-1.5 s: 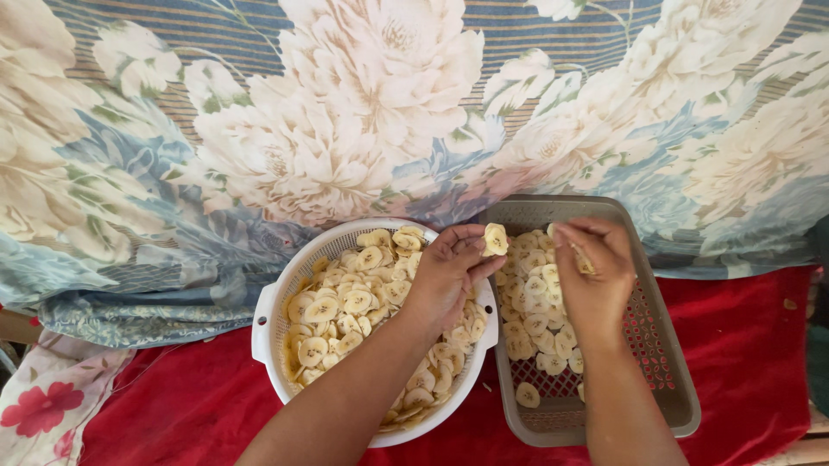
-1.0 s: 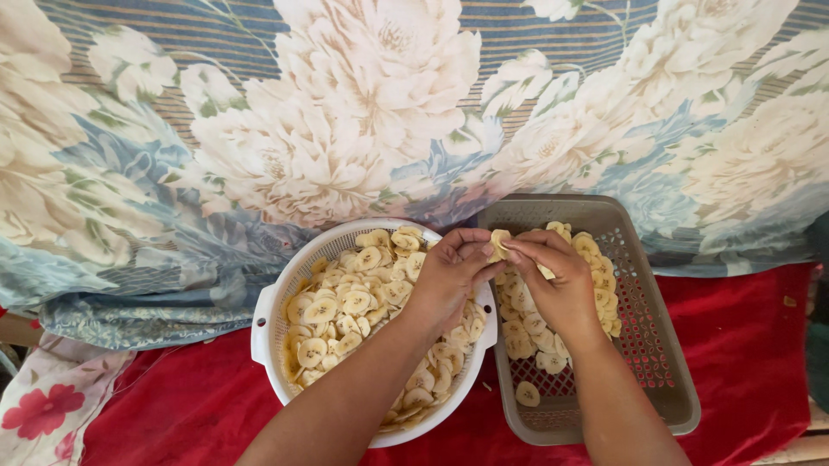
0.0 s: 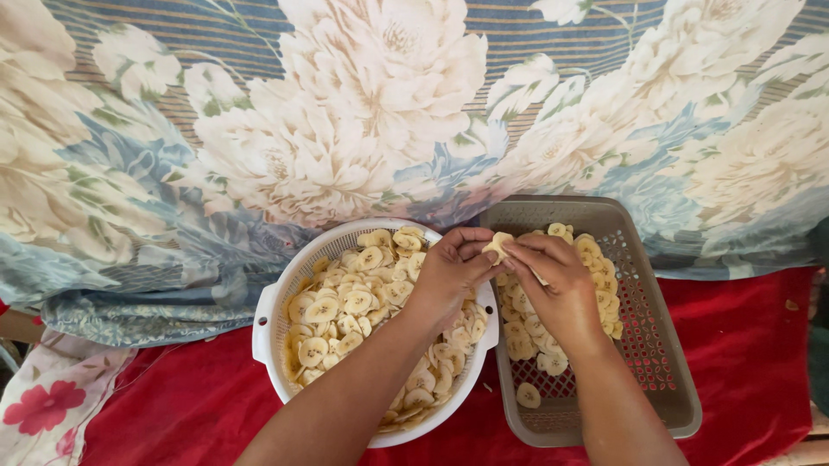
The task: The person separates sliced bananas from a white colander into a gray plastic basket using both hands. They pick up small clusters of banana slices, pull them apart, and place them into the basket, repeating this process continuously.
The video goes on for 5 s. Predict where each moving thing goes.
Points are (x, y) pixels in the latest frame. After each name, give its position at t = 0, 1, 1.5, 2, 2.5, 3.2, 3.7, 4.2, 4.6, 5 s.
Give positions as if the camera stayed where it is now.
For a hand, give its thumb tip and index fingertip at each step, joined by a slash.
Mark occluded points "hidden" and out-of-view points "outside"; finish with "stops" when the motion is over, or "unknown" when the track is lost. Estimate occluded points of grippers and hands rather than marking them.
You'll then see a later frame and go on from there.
cluster of banana slices: (499, 247) (501, 254) (504, 253) (513, 258) hidden hidden hidden hidden hidden hidden
cluster of banana slices: hidden hidden hidden hidden hidden hidden (477, 242) (495, 256) (497, 258) (503, 265)
left hand: (492, 255)/(491, 237) (491, 258)/(492, 227) (498, 262)/(493, 223) (501, 262)/(493, 224) (394, 230)/(389, 222) (393, 242)/(376, 212) (464, 234)/(475, 225) (490, 262)/(502, 240) (492, 257)/(502, 245) (495, 265)/(506, 247)
right hand: (510, 265)/(506, 243) (516, 269)/(516, 246) (514, 263)/(510, 249) (597, 239)/(595, 223) (569, 238)/(562, 236) (558, 240)/(558, 237) (503, 273)/(501, 252) (511, 266)/(509, 251) (511, 269)/(510, 253) (520, 262)/(519, 255)

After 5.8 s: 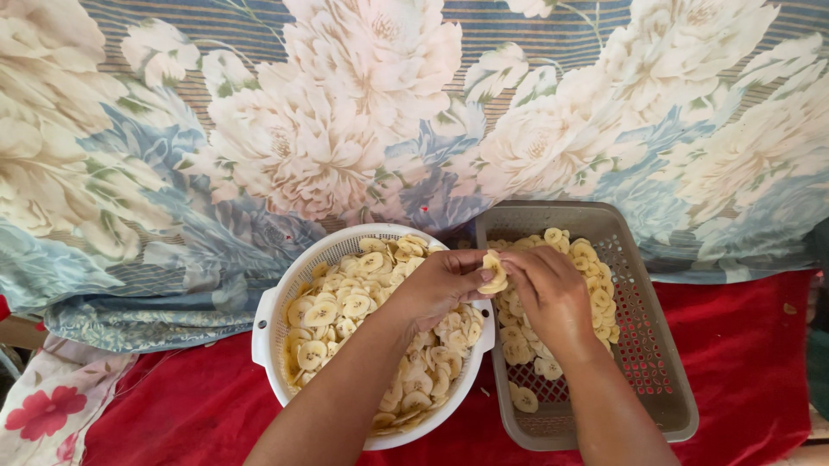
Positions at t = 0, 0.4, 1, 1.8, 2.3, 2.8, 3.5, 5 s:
left hand: (493, 271)/(504, 262) (490, 268)/(494, 268) (484, 276)/(494, 240) (485, 274)/(490, 234) (487, 284)/(494, 237) (485, 279)/(488, 234) (478, 266)/(481, 228) (485, 260)/(488, 253)
right hand: (510, 267)/(507, 254) (581, 232)/(584, 222) (555, 246)/(550, 246) (513, 261)/(509, 244) (500, 284)/(493, 257) (518, 268)/(520, 255) (495, 275)/(488, 257) (542, 259)/(538, 249)

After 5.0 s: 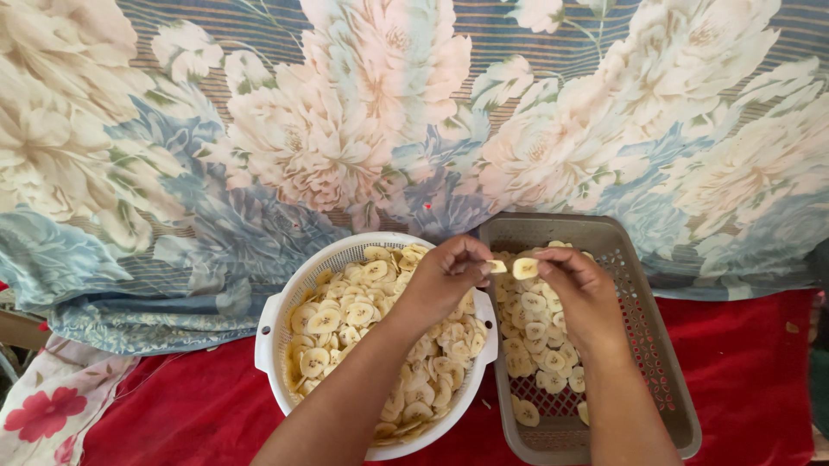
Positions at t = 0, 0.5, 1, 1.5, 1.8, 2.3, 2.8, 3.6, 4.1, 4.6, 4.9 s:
cluster of banana slices: (496, 267) (488, 267) (517, 272) hidden hidden hidden hidden hidden hidden hidden hidden
cluster of banana slices: hidden hidden hidden hidden hidden (449, 253) (481, 255) (483, 265) stops
left hand: (486, 268)/(490, 261) (482, 270)/(489, 257) (492, 265)/(499, 237) (421, 296)/(422, 272) (421, 285)/(421, 273) (447, 245)/(460, 232) (476, 265)/(494, 247) (477, 262)/(490, 243) (471, 257)/(484, 240) (477, 260)/(487, 247) (480, 261)/(484, 247)
right hand: (543, 269)/(539, 258) (564, 264)/(559, 257) (524, 273)/(520, 263) (611, 245)/(614, 238) (619, 243)/(619, 237) (508, 280)/(507, 263) (489, 282)/(492, 261) (513, 274)/(511, 264) (510, 280)/(520, 263) (509, 274)/(508, 265) (563, 254)/(573, 250)

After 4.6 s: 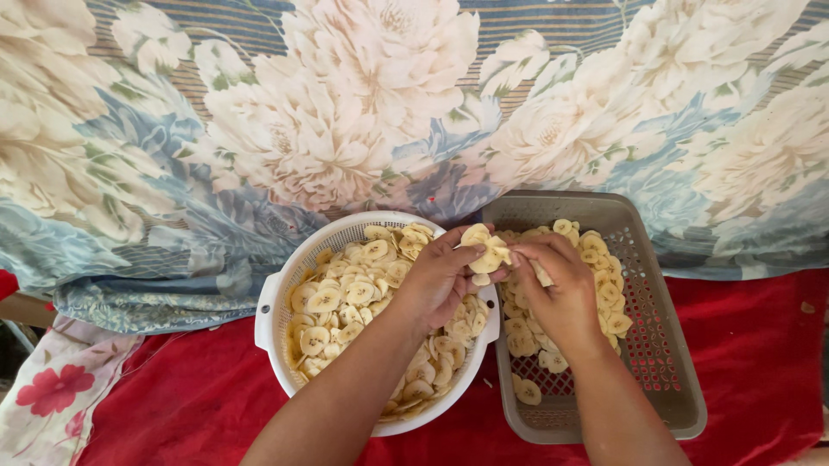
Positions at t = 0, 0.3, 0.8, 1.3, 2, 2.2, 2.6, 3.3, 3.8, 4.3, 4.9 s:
left hand: (481, 244)/(492, 229) (484, 244)/(489, 229) (470, 233)/(496, 233) (474, 236)/(496, 225) (485, 243)/(500, 228) (480, 240)/(494, 225) (477, 237)/(492, 224) (479, 238)/(488, 224) (507, 265)/(507, 244) (493, 258)/(492, 230) (491, 257)/(490, 229)
right hand: (515, 259)/(514, 249) (574, 238)/(585, 234) (560, 244)/(558, 244) (486, 275)/(494, 252) (516, 254)/(510, 247) (540, 242)/(538, 239) (493, 268)/(508, 244) (576, 233)/(574, 237) (523, 257)/(515, 257) (549, 246)/(547, 235) (579, 244)/(564, 248)

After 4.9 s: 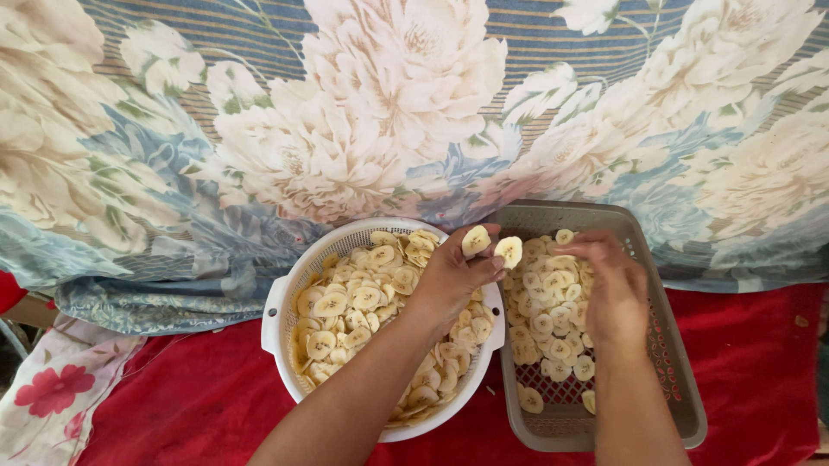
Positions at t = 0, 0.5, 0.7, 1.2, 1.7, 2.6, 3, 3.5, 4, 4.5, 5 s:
cluster of banana slices: (491, 247) (492, 253) (496, 250) (540, 264) hidden hidden hidden hidden hidden hidden hidden
cluster of banana slices: hidden hidden hidden hidden hidden (374, 271) (426, 242) (516, 243) (517, 258) stops
left hand: (501, 261)/(499, 232) (498, 254)/(513, 247) (489, 246)/(512, 240) (511, 253)/(512, 220) (375, 302)/(377, 263) (381, 278)/(378, 253) (418, 237)/(426, 215) (516, 266)/(522, 220) (516, 268)/(524, 232) (513, 249)/(520, 250) (519, 247)/(520, 252)
right hand: (589, 249)/(573, 253) (529, 264)/(529, 253) (582, 245)/(578, 249) (556, 259)/(558, 249) (611, 247)/(602, 247) (587, 247)/(583, 253) (542, 267)/(543, 251) (523, 269)/(526, 250) (541, 254)/(542, 249) stops

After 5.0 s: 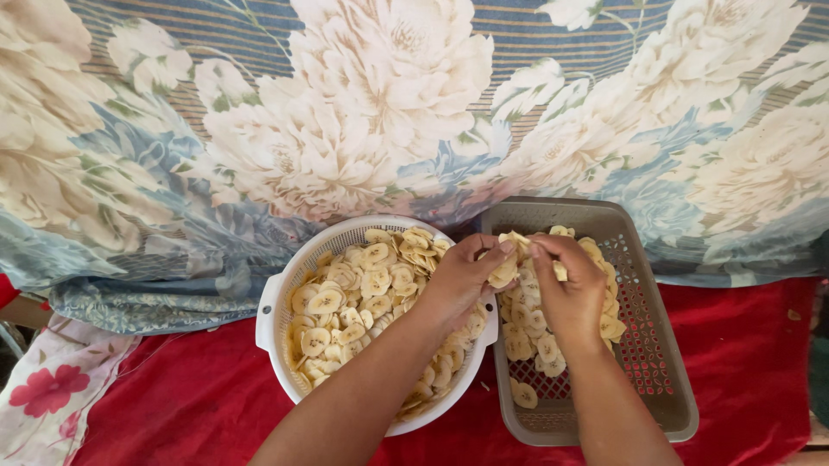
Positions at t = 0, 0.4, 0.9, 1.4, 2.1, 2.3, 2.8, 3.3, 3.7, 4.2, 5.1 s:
left hand: (511, 245)/(512, 250) (508, 256)/(512, 254) (511, 259)/(511, 261) (488, 237)/(501, 244) (496, 246)/(517, 249) (499, 245)/(511, 248) (497, 255)/(513, 257) (503, 260)/(517, 266) (497, 244)/(505, 249) (508, 254)/(513, 255) (505, 275)/(503, 230)
right hand: (535, 249)/(534, 240) (542, 247)/(541, 237) (535, 257)/(537, 240) (581, 243)/(586, 238) (575, 242)/(575, 240) (533, 259)/(537, 239) (514, 271)/(516, 251) (516, 277)/(525, 262) (587, 242)/(588, 239) (519, 264)/(522, 252) (544, 256)/(549, 246)

